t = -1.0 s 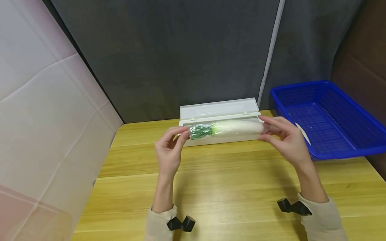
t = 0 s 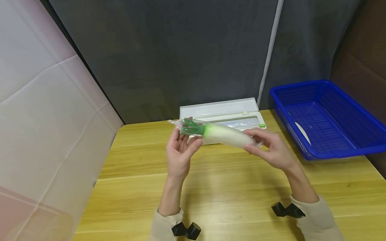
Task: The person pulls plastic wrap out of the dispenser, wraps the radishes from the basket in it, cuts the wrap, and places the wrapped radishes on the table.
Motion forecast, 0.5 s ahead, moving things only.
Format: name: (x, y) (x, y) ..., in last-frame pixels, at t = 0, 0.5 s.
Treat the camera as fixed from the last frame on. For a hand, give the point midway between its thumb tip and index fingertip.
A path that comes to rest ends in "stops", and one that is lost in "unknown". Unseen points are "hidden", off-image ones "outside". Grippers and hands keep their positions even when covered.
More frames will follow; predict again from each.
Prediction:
white radish wrapped in plastic film: (218, 133) (208, 133)
left hand: (188, 129) (207, 137)
right hand: (235, 141) (226, 140)

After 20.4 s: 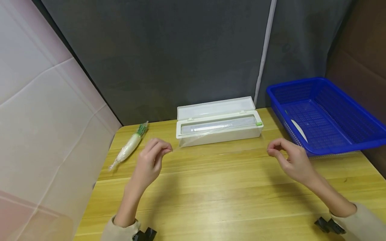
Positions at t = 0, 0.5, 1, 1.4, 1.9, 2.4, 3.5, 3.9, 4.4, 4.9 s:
clear plastic wrap sheet: (220, 140) (220, 145) (220, 150) (221, 153) (224, 157) stops
left hand: (163, 149) (165, 158) (168, 166) (173, 175) (180, 183) (182, 185) (184, 185) (183, 182) (183, 179) (182, 177)
right hand: (259, 150) (254, 160) (252, 168) (252, 170) (254, 174) (253, 177) (252, 176) (252, 175) (252, 171) (253, 164)

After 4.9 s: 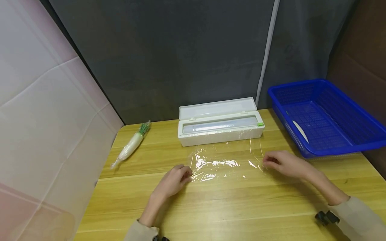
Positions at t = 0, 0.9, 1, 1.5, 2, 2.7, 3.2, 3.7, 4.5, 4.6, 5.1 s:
bare white radish with green stalks: (300, 131) (300, 131) (300, 131) (300, 131) (300, 131) (300, 131) (300, 130) (300, 129) (301, 116) (303, 113) (301, 105)
right hand: (254, 164) (269, 130) (271, 127) (282, 118) (292, 117) (295, 124) unknown

